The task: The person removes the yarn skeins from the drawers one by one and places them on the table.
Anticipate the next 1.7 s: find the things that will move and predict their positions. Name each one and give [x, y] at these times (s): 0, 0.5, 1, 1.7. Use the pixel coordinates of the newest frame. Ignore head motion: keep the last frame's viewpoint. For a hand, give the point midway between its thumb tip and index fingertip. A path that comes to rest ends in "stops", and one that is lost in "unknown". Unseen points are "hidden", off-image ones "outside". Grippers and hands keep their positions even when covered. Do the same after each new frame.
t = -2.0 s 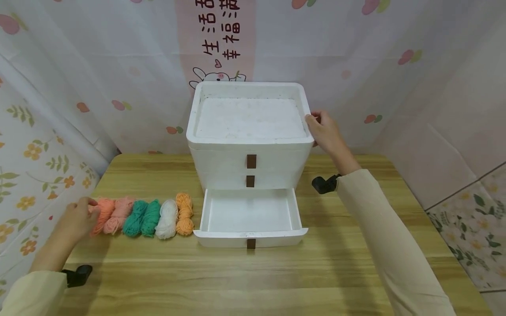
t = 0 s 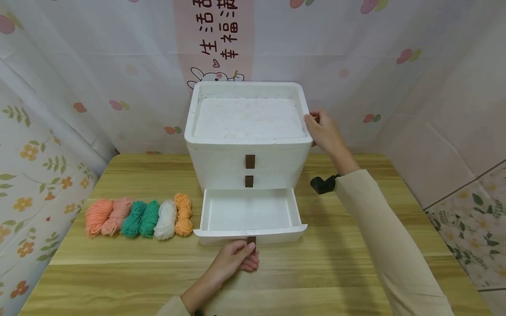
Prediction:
white plastic drawer with brown tab: [251, 224] [249, 217] [248, 210] [248, 196]
left hand: [260, 252] [257, 242] [256, 232] [255, 216]

